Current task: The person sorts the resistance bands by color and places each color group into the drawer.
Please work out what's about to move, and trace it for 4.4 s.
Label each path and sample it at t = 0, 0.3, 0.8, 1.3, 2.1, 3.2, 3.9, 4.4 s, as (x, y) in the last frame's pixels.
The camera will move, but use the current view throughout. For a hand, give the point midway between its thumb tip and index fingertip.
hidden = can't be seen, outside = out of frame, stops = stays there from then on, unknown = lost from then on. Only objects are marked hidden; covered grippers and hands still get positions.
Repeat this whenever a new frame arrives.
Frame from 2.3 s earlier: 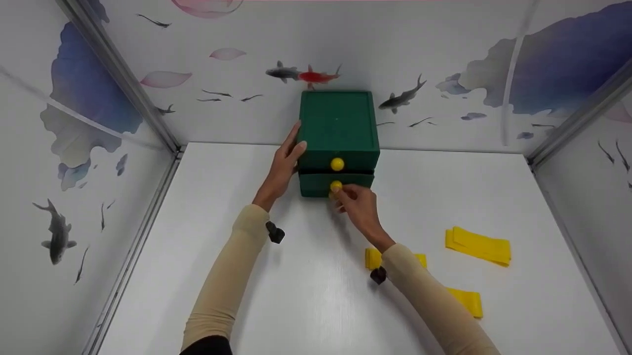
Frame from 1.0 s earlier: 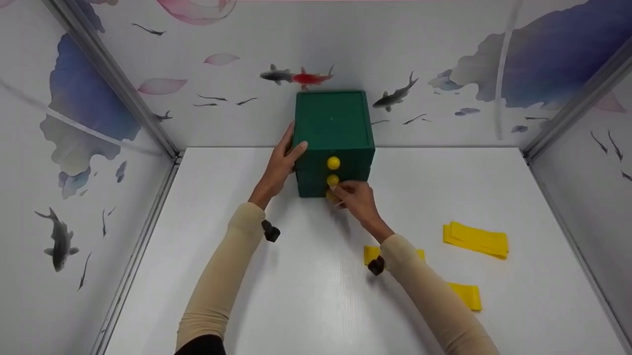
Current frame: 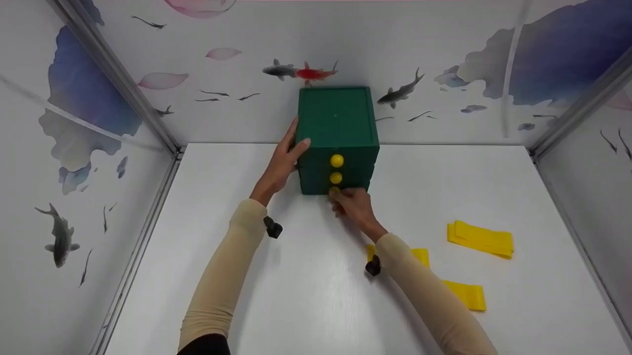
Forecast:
green bottom drawer with yellow knob: (333, 188) (334, 192) (335, 201) (337, 213) (336, 220) stops
right hand: (336, 196) (337, 201) (338, 214) (339, 231) (337, 247) (382, 246) (429, 237) (428, 249)

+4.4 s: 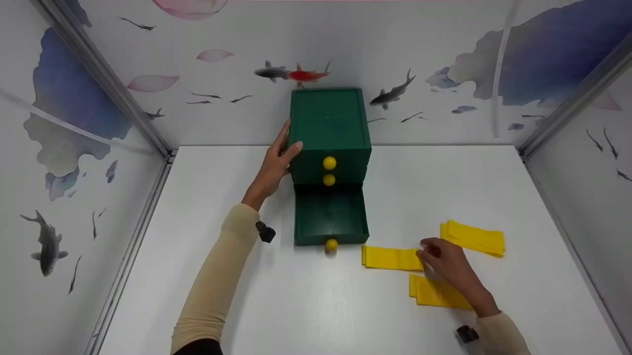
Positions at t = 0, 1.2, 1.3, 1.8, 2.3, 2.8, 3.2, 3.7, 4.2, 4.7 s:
yellow resistance band: (392, 258) (397, 244) (398, 240) (412, 218) (383, 202) (345, 204) (317, 208) (318, 201) (324, 200) (326, 199)
right hand: (422, 249) (419, 239) (421, 236) (422, 218) (399, 200) (357, 200) (330, 201) (335, 195) (342, 193) (344, 194)

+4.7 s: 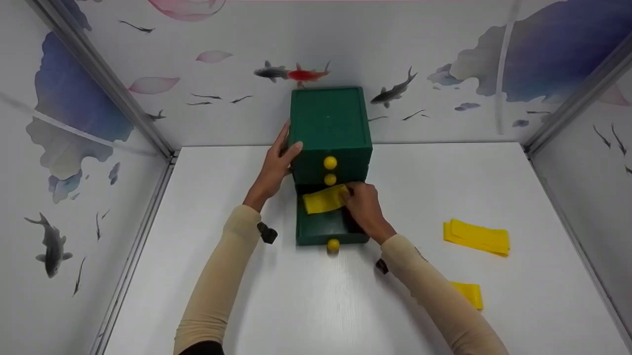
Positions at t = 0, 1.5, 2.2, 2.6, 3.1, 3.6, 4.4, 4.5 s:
yellow resistance band: (477, 238) (477, 238) (477, 238) (477, 238) (477, 238) (473, 238) (466, 233) (465, 233)
right hand: (346, 193) (433, 205) (475, 219) (496, 225) (508, 232) (505, 239) (495, 229) (493, 228)

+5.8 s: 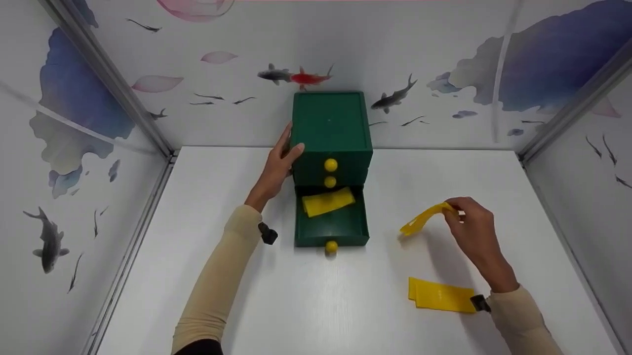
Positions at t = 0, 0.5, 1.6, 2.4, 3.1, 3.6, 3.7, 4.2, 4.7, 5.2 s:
yellow resistance band: (427, 215) (408, 204) (356, 204) (322, 219) (328, 215) (333, 212) (332, 212) (332, 211) (337, 211) (337, 211)
right hand: (446, 208) (428, 200) (375, 198) (336, 210) (346, 205) (350, 203) (351, 203) (350, 198) (380, 201) (412, 217)

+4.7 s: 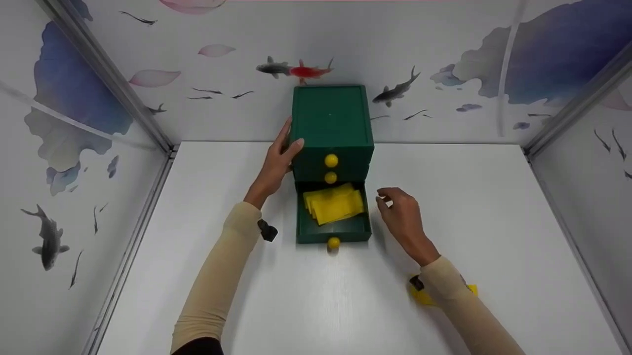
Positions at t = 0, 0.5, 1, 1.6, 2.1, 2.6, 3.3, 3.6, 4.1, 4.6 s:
yellow resistance band: (442, 292) (442, 292) (442, 292) (442, 292) (442, 292) (438, 301) (428, 281) (427, 266) (426, 250) (418, 224)
right hand: (381, 197) (414, 213) (442, 239) (456, 257) (461, 280) (463, 288) (456, 265) (447, 248) (437, 235) (427, 218)

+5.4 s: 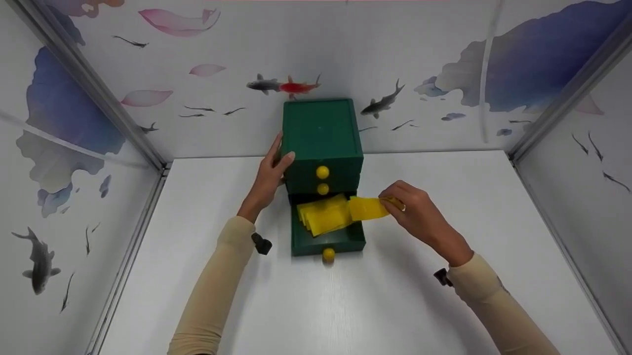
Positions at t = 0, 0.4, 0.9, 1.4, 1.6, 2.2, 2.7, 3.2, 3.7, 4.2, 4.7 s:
yellow resistance band: (372, 207) (351, 212) (331, 227) (310, 234) (310, 237) (323, 235) (326, 236) stops
right hand: (384, 205) (366, 209) (343, 220) (320, 228) (319, 231) (338, 228) (345, 232) (354, 229) (358, 242) (347, 263) (337, 263)

